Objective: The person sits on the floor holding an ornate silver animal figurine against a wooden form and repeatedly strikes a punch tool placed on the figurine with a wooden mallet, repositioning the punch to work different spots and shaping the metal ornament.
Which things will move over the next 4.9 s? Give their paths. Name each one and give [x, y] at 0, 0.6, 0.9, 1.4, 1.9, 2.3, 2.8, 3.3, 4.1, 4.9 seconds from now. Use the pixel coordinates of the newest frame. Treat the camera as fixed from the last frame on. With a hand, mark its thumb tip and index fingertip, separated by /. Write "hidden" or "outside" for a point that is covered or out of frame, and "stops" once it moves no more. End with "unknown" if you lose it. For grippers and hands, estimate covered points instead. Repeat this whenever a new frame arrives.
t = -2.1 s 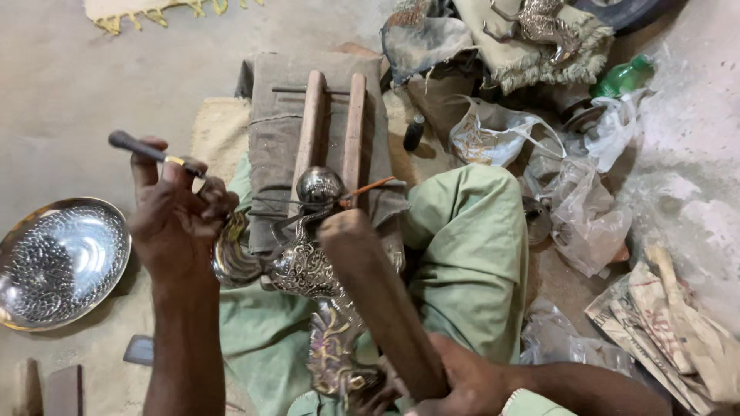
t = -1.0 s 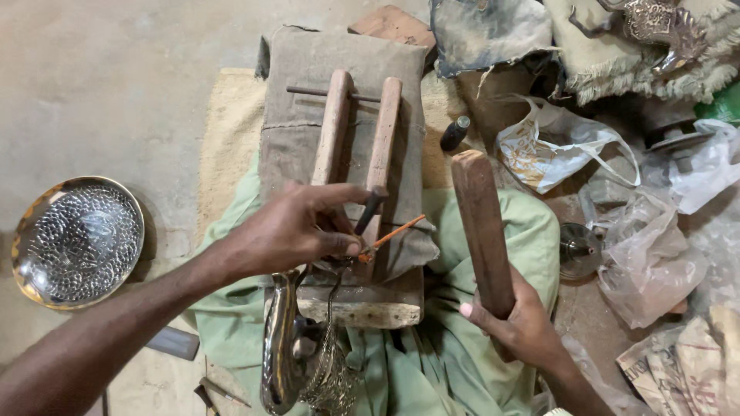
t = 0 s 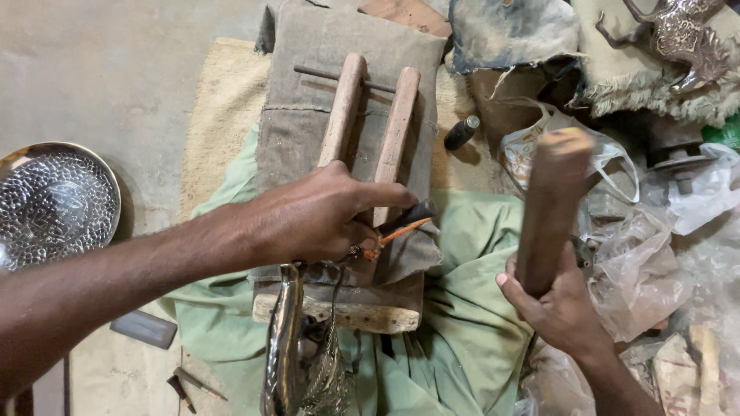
wooden mallet stick: [549, 214] [512, 212] [541, 195] [484, 214] [506, 185] [499, 191] [558, 137] [534, 101] [468, 114] [475, 60]
dark metal punch with brass tip: [402, 221] [402, 213] [399, 214] [389, 213] [389, 204] [381, 205] [371, 197] [362, 197] [341, 193] [325, 192]
left hand: [367, 235]/[411, 206] [365, 226]/[413, 203] [356, 225]/[408, 202] [358, 227]/[401, 201] [365, 227]/[403, 193] [352, 222]/[387, 195] [350, 222]/[387, 185] [335, 222]/[370, 180] [335, 223]/[352, 174] [325, 224]/[332, 171]
right hand: [506, 279]/[523, 251] [515, 272]/[528, 237] [521, 266]/[539, 218] [522, 257]/[536, 211] [526, 246]/[535, 195] [536, 242]/[542, 195] [531, 223]/[547, 164] [533, 198]/[541, 141] [541, 155]/[526, 97] [525, 138]/[517, 80]

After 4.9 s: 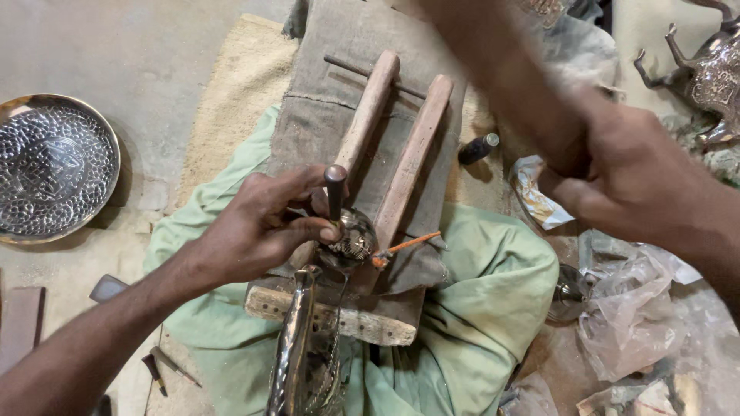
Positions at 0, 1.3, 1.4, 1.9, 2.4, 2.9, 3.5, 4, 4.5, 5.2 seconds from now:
wooden mallet stick: [515, 81] [439, 114] [472, 47] [419, 114] [494, 191] [530, 171] [535, 140] [489, 170] [507, 102] [460, 129]
dark metal punch with brass tip: [335, 195] [313, 191] [313, 191] [309, 190] [402, 205] [395, 199] [386, 193] [373, 191] [359, 183] [337, 179]
left hand: [330, 228]/[347, 174] [321, 225]/[326, 188] [320, 226]/[325, 189] [318, 225]/[324, 184] [377, 229]/[418, 187] [374, 226]/[417, 182] [365, 222]/[401, 174] [356, 223]/[387, 171] [343, 220]/[371, 158] [332, 215]/[353, 167]
right hand: [552, 170]/[555, 110] [552, 136]/[530, 85] [539, 136]/[524, 85] [549, 149]/[534, 106] [499, 255]/[528, 196] [520, 246]/[540, 190] [529, 235]/[545, 168] [536, 224]/[544, 163] [537, 201]/[541, 135] [523, 170]/[517, 98]

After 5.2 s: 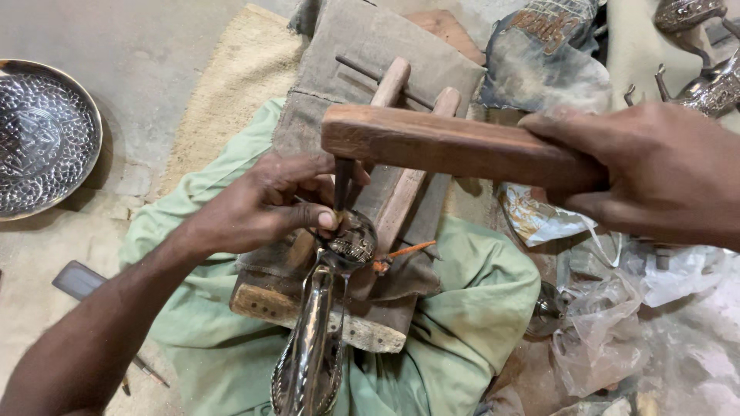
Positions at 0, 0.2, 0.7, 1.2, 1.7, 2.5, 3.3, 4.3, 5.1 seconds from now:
wooden mallet stick: [468, 148] [458, 139] [430, 83] [425, 117] [409, 113] [496, 214] [508, 245] [559, 329] [563, 248]
dark metal punch with brass tip: [342, 187] [334, 185] [320, 177] [307, 183] [296, 186] [414, 197] [425, 218] [423, 265] [425, 231]
left hand: [336, 223]/[359, 176] [330, 222]/[345, 166] [320, 217]/[333, 163] [312, 217]/[322, 169] [306, 218]/[311, 170] [366, 217]/[421, 182] [389, 249]/[434, 211] [377, 264]/[424, 266] [382, 244]/[435, 226]
right hand: [527, 194]/[526, 124] [526, 186]/[517, 106] [519, 157]/[487, 80] [533, 143]/[488, 70] [512, 142]/[478, 76] [474, 277]/[495, 241] [475, 302]/[497, 287] [475, 306]/[502, 297] [480, 267]/[500, 260]

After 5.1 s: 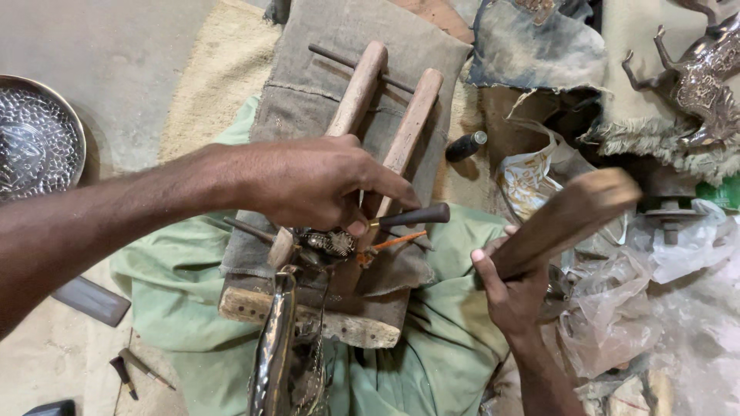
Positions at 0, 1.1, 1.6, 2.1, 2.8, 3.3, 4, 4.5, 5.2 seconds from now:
wooden mallet stick: [561, 225] [430, 51] [478, 61] [471, 201] [557, 260] [479, 196] [516, 139] [421, 65] [352, 101]
dark metal punch with brass tip: [412, 217] [323, 157] [339, 156] [392, 201] [391, 238] [383, 184] [380, 185] [327, 151] [285, 164]
left hand: [368, 233]/[422, 211] [328, 212]/[322, 157] [329, 208]/[339, 148] [338, 215]/[390, 186] [344, 238]/[400, 229] [345, 220]/[393, 171] [339, 220]/[393, 170] [316, 208]/[323, 147] [309, 210]/[288, 166]
right hand: [477, 249]/[497, 242] [520, 138]/[495, 91] [502, 172]/[502, 118] [480, 243]/[502, 208] [512, 244]/[537, 232] [499, 227]/[527, 185] [498, 188]/[525, 162] [506, 158]/[493, 114] [512, 119]/[479, 77]

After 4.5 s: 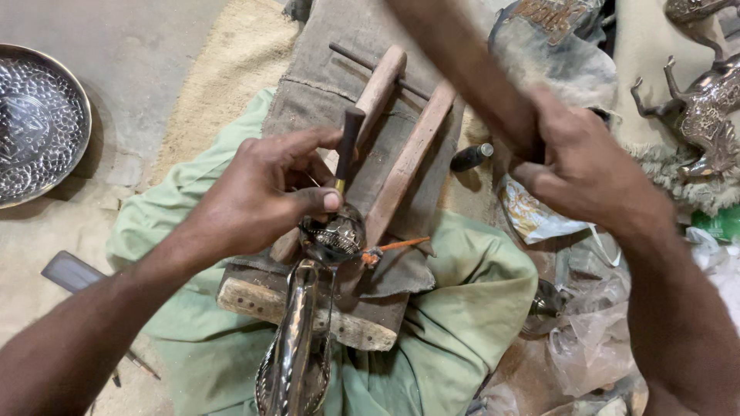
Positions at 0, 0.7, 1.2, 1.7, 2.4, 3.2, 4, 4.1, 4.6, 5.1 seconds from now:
wooden mallet stick: [474, 72] [449, 98] [477, 267] outside outside outside [424, 364] [425, 354] outside outside
dark metal punch with brass tip: [347, 148] [307, 157] [212, 346] [221, 363] hidden hidden [313, 371] [296, 341] [411, 279] [425, 285]
ornate silver animal figurine on ball base: [297, 349] [297, 349] [297, 357] [302, 413] [351, 415] [362, 396] [344, 386] [335, 396] stops
thin metal rod with orange end: [375, 251] [375, 251] [375, 251] [375, 251] [359, 235] [347, 296] [351, 308] stops
left hand: [332, 203]/[343, 143] [327, 204]/[310, 159] outside/[249, 348] outside/[270, 342] outside outside/[344, 403] outside/[317, 366] [321, 377]/[299, 351] [378, 305]/[421, 264] [377, 300]/[433, 273]
right hand: [520, 170]/[511, 126] [531, 132]/[503, 89] [451, 297]/[464, 264] [387, 179]/[413, 137] [385, 269]/[379, 246] [397, 334]/[400, 342] [380, 358]/[398, 328] [378, 353]/[397, 328] [441, 353]/[467, 327] [464, 353]/[491, 316]

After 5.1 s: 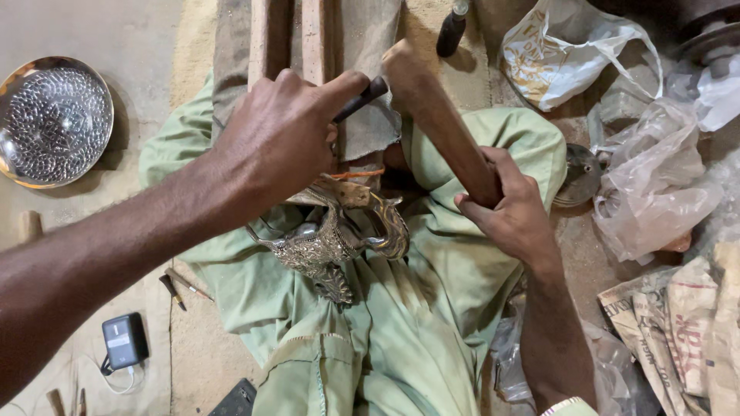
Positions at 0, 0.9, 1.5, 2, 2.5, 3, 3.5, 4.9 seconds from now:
wooden mallet stick: [445, 129] [439, 164] [424, 120] [403, 56] [431, 83] [447, 120] [440, 137] [373, 95]
dark metal punch with brass tip: [358, 101] [359, 105] [356, 104] [335, 109] [302, 146] [326, 120] [354, 125] [321, 128]
left hand: [315, 126]/[362, 84] [323, 143]/[366, 92] [324, 142]/[362, 83] [284, 138]/[323, 87] [283, 163]/[291, 128] [296, 140]/[321, 102] [316, 146]/[359, 104] [284, 151]/[308, 113]
right hand: [453, 199]/[471, 151] [427, 233]/[446, 201] [439, 203]/[448, 163] [455, 140]/[477, 94] [490, 153]/[519, 109] [453, 190]/[481, 150] [435, 211]/[467, 173] [470, 157]/[488, 118]

